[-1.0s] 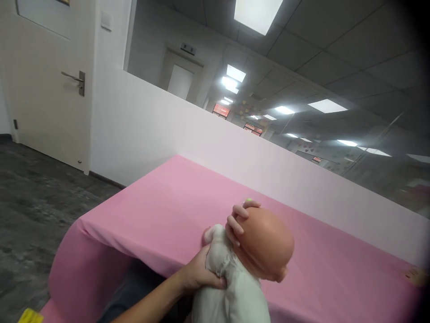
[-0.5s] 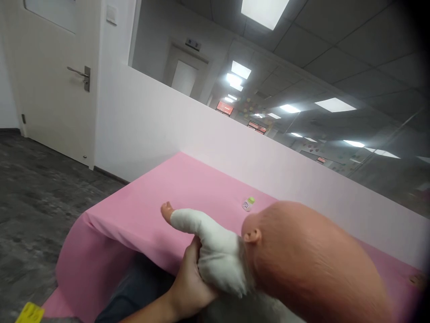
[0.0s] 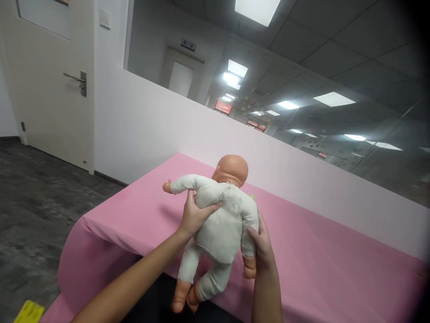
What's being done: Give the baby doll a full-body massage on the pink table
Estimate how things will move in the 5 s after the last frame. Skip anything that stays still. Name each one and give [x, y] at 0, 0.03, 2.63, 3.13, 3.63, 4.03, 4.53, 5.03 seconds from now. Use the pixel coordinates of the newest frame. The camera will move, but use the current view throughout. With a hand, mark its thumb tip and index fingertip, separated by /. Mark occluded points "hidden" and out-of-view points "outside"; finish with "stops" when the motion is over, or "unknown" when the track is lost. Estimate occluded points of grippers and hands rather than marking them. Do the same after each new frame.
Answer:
baby doll in white outfit: [220, 224] [220, 224] [215, 203] stops
left hand: [216, 207]/[206, 186] [216, 205]/[206, 185] [203, 185]/[203, 185] [206, 192]/[207, 193] [201, 189]/[193, 193] [201, 200]/[193, 200] stops
right hand: [249, 224]/[251, 201] [246, 219]/[249, 199] [234, 206]/[239, 195] [232, 205]/[230, 208] [236, 202]/[232, 208] [232, 204]/[233, 213] [235, 203]/[233, 207] [235, 203]/[235, 208]

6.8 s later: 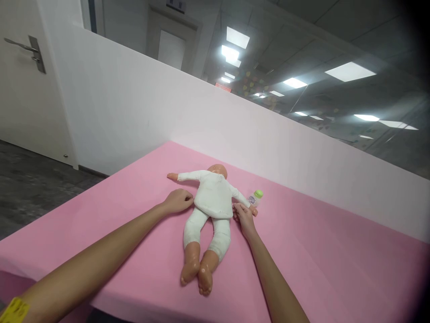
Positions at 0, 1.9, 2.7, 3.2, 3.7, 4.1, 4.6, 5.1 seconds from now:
left hand: [194, 201]/[183, 202] [199, 221]/[191, 215] unknown
right hand: [234, 203]/[233, 210] [240, 240]/[251, 244] [229, 236]/[244, 248] [229, 222]/[233, 232] [220, 216]/[217, 208] [215, 215]/[212, 205] [215, 215]/[212, 210] [224, 213]/[219, 201]

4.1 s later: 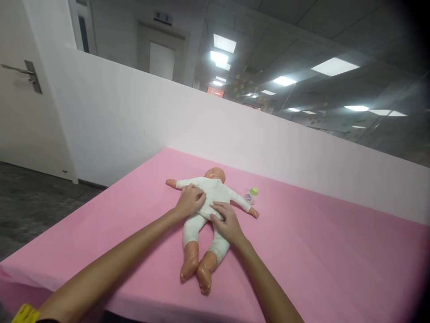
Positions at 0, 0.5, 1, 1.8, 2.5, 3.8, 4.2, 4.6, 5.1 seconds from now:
left hand: [206, 194]/[207, 199] [218, 198]/[219, 187] [215, 198]/[217, 189] [212, 197]/[214, 187] [211, 196]/[211, 193] [212, 196]/[216, 183] [211, 195]/[214, 191] [212, 195]/[217, 190] [212, 195]/[217, 189]
right hand: [213, 215]/[209, 206] [213, 215]/[210, 210] [221, 212]/[216, 201] [216, 199]/[218, 188] [218, 200]/[218, 196] [221, 199]/[221, 189] [221, 199]/[220, 195] stops

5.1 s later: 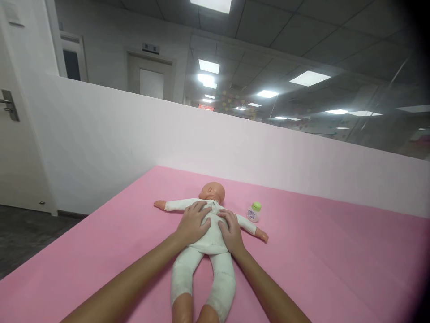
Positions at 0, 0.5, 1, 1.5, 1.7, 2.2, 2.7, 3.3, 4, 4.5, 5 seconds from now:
left hand: [209, 218]/[214, 210] [207, 218]/[208, 215] [208, 218]/[209, 209] [207, 218]/[205, 215] [208, 218]/[208, 211] [207, 218]/[204, 217] [208, 219]/[210, 212] [210, 219]/[210, 208] [207, 218]/[207, 218] [207, 217]/[207, 218] [208, 218]/[211, 212]
right hand: [221, 222]/[218, 217] [217, 223]/[218, 218] [212, 227]/[217, 209] [213, 224]/[219, 218] [214, 224]/[218, 215] [216, 223]/[221, 221] [215, 225]/[217, 214] [218, 222]/[219, 212] [219, 222]/[219, 217] [219, 222]/[219, 212] [216, 224]/[217, 216]

